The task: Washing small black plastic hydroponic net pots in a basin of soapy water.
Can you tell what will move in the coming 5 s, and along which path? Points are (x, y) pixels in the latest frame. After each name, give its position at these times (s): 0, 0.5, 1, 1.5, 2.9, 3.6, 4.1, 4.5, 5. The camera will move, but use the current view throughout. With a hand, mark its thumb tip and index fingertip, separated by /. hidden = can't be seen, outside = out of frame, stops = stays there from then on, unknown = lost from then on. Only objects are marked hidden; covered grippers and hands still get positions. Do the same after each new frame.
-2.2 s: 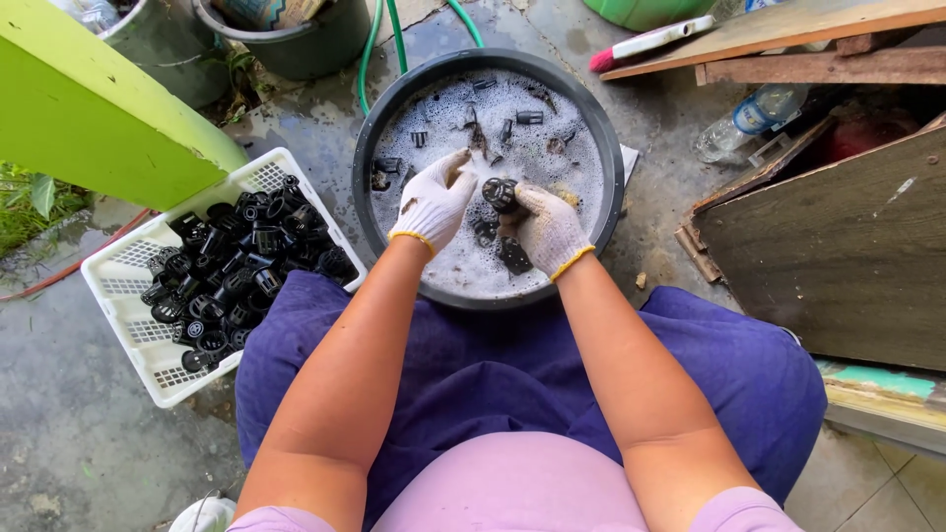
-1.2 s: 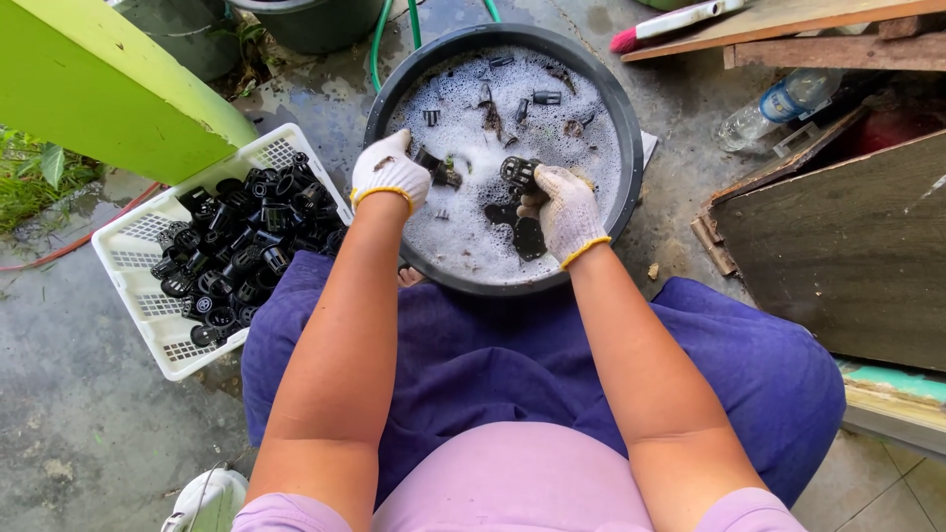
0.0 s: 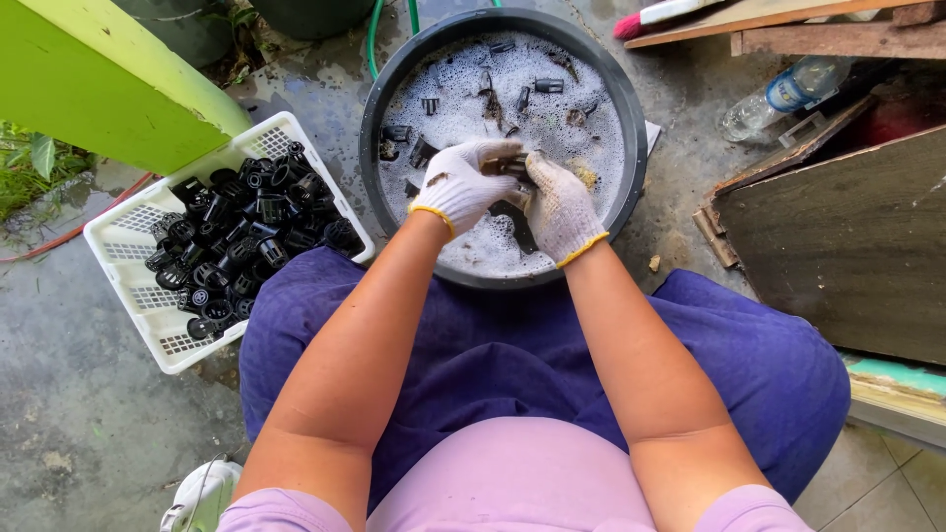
small black plastic net pot: (513, 166) (515, 177) (518, 170) (513, 160) (517, 170) (474, 135) (156, 211) hidden hidden
left hand: (515, 176)/(521, 147) (520, 180)/(525, 155) (523, 183)/(518, 147) (512, 180)/(507, 135) (503, 156)/(513, 157) (472, 189)/(468, 190) (456, 193)/(452, 191) (462, 207)/(463, 199) (285, 152)/(292, 157)
right hand: (536, 155)/(512, 150) (537, 158)/(519, 156) (539, 158)/(519, 153) (547, 149)/(536, 147) (540, 166)/(530, 169) (487, 139)/(492, 143) (210, 169)/(233, 146) (455, 134)/(465, 128) (542, 197)/(548, 193)

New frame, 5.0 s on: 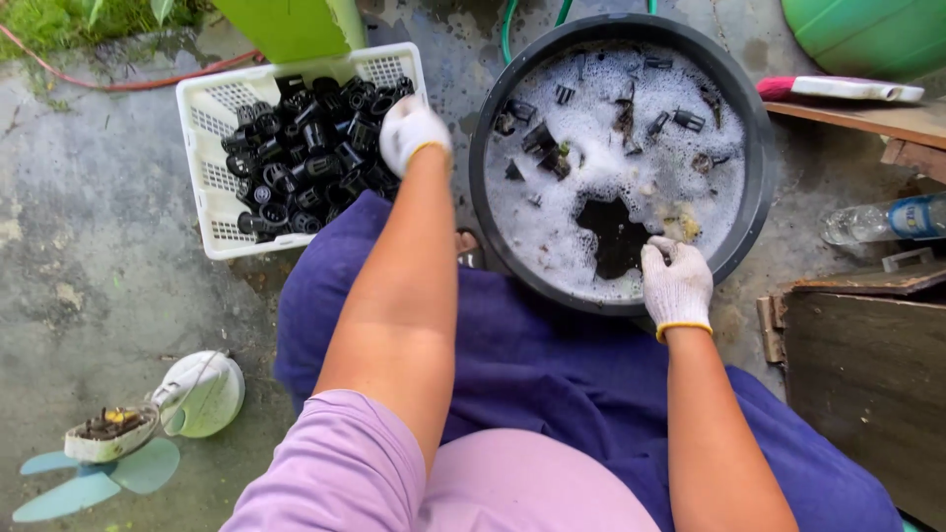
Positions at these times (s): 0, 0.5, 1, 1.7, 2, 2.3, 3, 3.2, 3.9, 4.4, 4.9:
left hand: (415, 98)/(416, 104) (391, 133)/(394, 142) (403, 134)/(399, 140) (412, 82)/(406, 100) (561, 163)/(555, 157) (605, 208)/(591, 195) (670, 213)/(657, 199) (668, 196)/(652, 193) (682, 188)/(673, 183) (658, 134)/(642, 145) (648, 138)/(633, 143)
right hand: (649, 245)/(654, 242) (646, 242)/(649, 240) (647, 242)/(649, 240) (654, 243)/(651, 242) (654, 241)/(652, 237) (651, 233)/(650, 231) (671, 202)/(637, 200) (670, 203)/(636, 194) (744, 198)/(682, 160) (729, 192)/(678, 151) (717, 192)/(668, 155)

